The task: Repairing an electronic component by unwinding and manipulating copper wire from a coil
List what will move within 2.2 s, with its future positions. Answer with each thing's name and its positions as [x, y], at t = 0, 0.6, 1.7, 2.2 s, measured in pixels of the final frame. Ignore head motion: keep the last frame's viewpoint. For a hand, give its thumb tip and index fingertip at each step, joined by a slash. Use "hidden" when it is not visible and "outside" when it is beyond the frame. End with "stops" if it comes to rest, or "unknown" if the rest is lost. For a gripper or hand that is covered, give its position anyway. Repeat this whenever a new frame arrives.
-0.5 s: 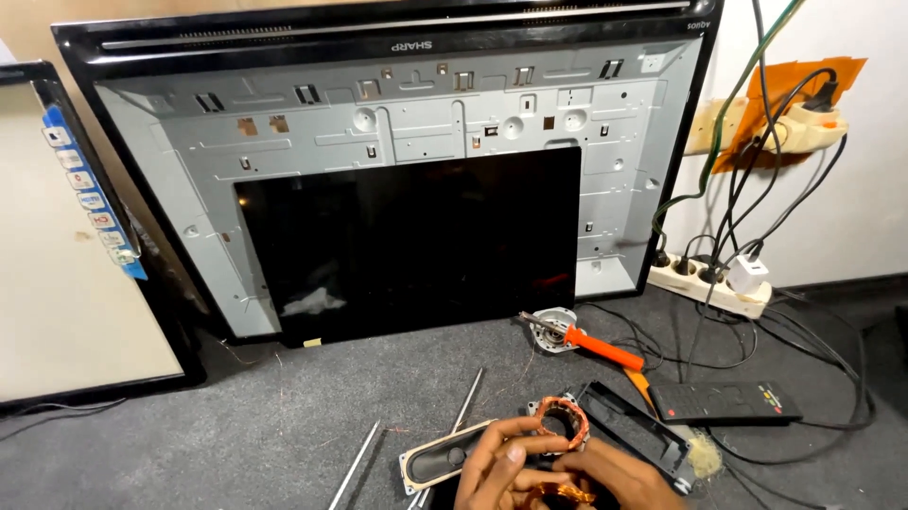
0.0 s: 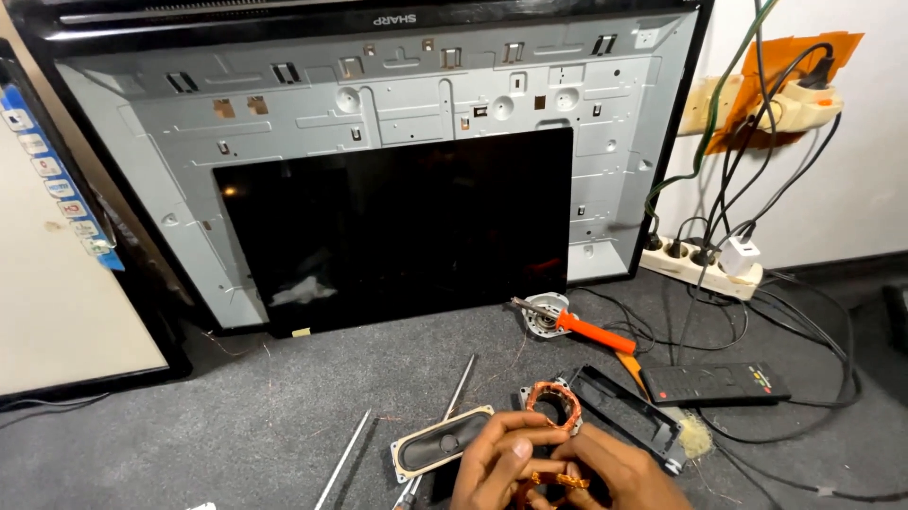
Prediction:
left hand: [530, 443]/[547, 426] [532, 445]/[549, 429] [513, 428]/[535, 420] [482, 422]/[508, 402]
right hand: [557, 481]/[556, 470] [567, 474]/[551, 450] [570, 474]/[554, 447] [575, 476]/[556, 418]

